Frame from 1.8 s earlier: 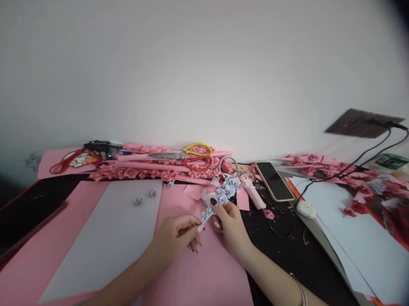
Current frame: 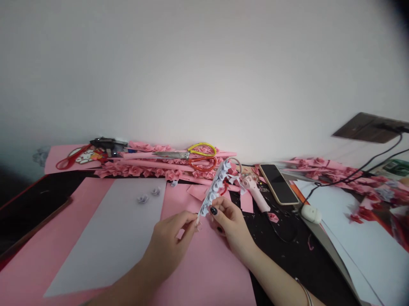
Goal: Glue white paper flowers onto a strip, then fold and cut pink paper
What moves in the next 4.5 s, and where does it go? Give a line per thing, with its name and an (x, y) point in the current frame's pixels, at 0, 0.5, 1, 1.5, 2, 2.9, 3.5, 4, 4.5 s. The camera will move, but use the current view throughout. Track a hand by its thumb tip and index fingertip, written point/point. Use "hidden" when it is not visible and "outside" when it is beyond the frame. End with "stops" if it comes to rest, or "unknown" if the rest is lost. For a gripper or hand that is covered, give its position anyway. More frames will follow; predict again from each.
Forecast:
strip of white paper flowers: (214, 189) (213, 188) (210, 187) (206, 185) (211, 190) (206, 185) (203, 185) (202, 185) (209, 189)
left hand: (196, 223)/(200, 225) (193, 225)/(199, 225) (198, 223)/(200, 227) (200, 219)/(199, 232) (201, 220)/(203, 225) (201, 220)/(197, 234) (201, 222)/(196, 235) (203, 221)/(195, 234) (206, 221)/(201, 235)
right hand: (212, 208)/(213, 207) (210, 218)/(206, 216) (211, 222)/(206, 217) (213, 224)/(206, 215) (216, 223)/(209, 210) (211, 230)/(205, 213) (210, 232)/(204, 212) (209, 232)/(203, 212) (222, 214)/(216, 205)

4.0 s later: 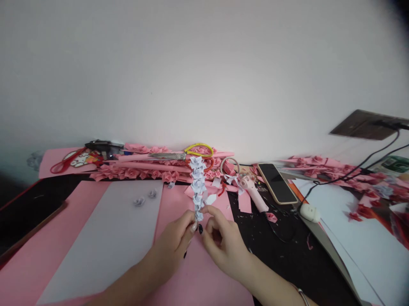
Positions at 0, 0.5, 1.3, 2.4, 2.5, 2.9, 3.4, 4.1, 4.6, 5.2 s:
strip of white paper flowers: (198, 186) (205, 190) (208, 194) (211, 211) (209, 211) (207, 207) (195, 196) (195, 199) (187, 196) (185, 198)
pink glue gun: (255, 193) (255, 193) (255, 193) (255, 193) (255, 193) (255, 193) (250, 186) (255, 184) (267, 175) (226, 207)
left hand: (199, 223)/(191, 236) (202, 223)/(197, 237) (201, 228)/(200, 237) (198, 221)/(202, 228) (203, 227)/(206, 228) (204, 229)/(206, 222) (198, 215)/(200, 212) (197, 214)/(199, 212) (192, 210)/(196, 206) (192, 212)/(193, 208)
right hand: (205, 234)/(199, 213) (218, 216)/(212, 207) (220, 213)/(215, 204) (215, 207)/(217, 220) (212, 210)/(217, 222) (208, 214)/(217, 222) (249, 185)/(250, 176) (256, 194)/(256, 185) (262, 186)/(267, 177) (225, 219)/(219, 209)

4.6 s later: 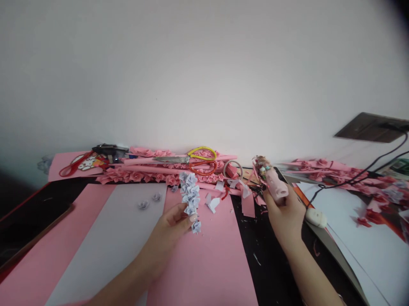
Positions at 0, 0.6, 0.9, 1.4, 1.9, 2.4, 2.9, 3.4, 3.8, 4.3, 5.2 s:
strip of white paper flowers: (191, 200) (190, 202) (191, 203) (191, 203) (192, 203) (192, 203) (192, 203) (193, 203) (192, 202) (188, 197) (205, 211)
pink glue gun: (271, 179) (230, 211) (228, 212) (227, 214) (227, 214) (228, 215) (228, 215) (228, 216) (230, 214) (250, 185) (255, 194)
left hand: (197, 214)/(200, 210) (196, 216)/(197, 212) (198, 217)/(199, 210) (198, 217)/(199, 211) (199, 217)/(200, 211) (199, 217)/(200, 211) (198, 217)/(199, 212) (199, 217)/(200, 210) (197, 215)/(198, 210) (193, 211)/(194, 208) (206, 230)/(206, 222)
right hand: (267, 191)/(271, 181) (230, 224)/(223, 214) (228, 224)/(219, 212) (228, 226)/(220, 215) (227, 226)/(221, 217) (229, 226)/(230, 227) (230, 226)/(239, 229) (230, 226)/(240, 229) (231, 224)/(236, 222) (254, 197)/(258, 181) (220, 230)/(211, 230)

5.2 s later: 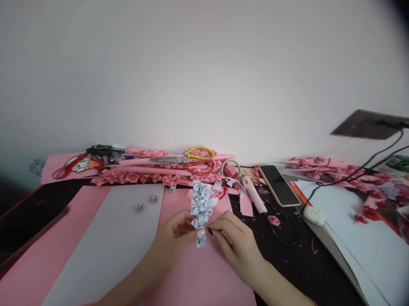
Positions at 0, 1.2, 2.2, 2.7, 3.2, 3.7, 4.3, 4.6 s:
strip of white paper flowers: (202, 211) (193, 204) (183, 195) (183, 195) (181, 195) (179, 194) (164, 187) (157, 184)
left hand: (203, 230)/(204, 222) (197, 219)/(198, 214) (189, 210)/(189, 203) (188, 211)/(188, 204) (187, 209)/(187, 203) (187, 208)/(188, 201) (173, 201)/(172, 194) (166, 200)/(164, 193)
right hand: (217, 230)/(208, 231) (232, 219)/(225, 217) (225, 202)/(217, 201) (221, 205)/(214, 204) (221, 215)/(217, 205) (226, 214)/(220, 195) (224, 206)/(219, 208) (191, 189)/(184, 191)

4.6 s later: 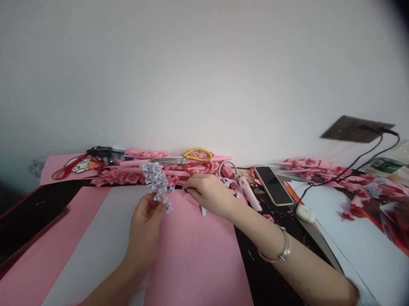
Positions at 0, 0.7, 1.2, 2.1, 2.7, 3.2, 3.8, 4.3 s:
strip of white paper flowers: (158, 184) (158, 185) (158, 186) (176, 198) (195, 211) (195, 214) (200, 219) (202, 221)
small white paper flower: hidden hidden (173, 189) (212, 200) (214, 218) (221, 211) (213, 222) (210, 227)
left hand: (166, 199)/(164, 193) (166, 199)/(165, 192) (167, 199)/(165, 192) (187, 208)/(189, 206) (201, 224)/(204, 217) (198, 225)/(199, 217) (204, 232)/(207, 218) (206, 234)/(209, 220)
right hand: (191, 188)/(183, 191) (179, 184)/(177, 189) (179, 187)/(176, 190) (220, 200)/(216, 199) (224, 218)/(218, 216) (230, 214)/(224, 213) (223, 222)/(216, 221) (220, 227)/(210, 228)

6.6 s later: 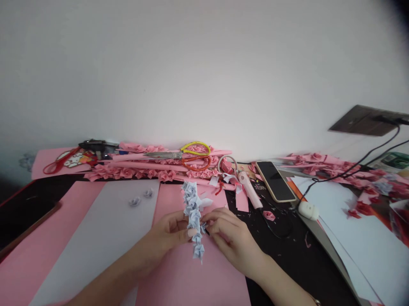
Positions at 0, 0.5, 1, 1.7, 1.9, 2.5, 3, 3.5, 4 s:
small white paper flower: (204, 228) (210, 220) (203, 225) (203, 225) (204, 224) (203, 222) (202, 224) stops
left hand: (200, 231)/(206, 223) (200, 227)/(203, 221) (199, 230)/(199, 220) (196, 229)/(196, 223) (195, 228)/(196, 219) (200, 227)/(199, 211) (201, 229)/(198, 217) (203, 232)/(203, 212) (203, 232)/(202, 213)
right hand: (213, 230)/(209, 240) (218, 222)/(218, 226) (209, 227)/(210, 231) (209, 225)/(210, 227) (210, 223)/(211, 225) (209, 222)/(208, 225) (207, 223)/(208, 229) stops

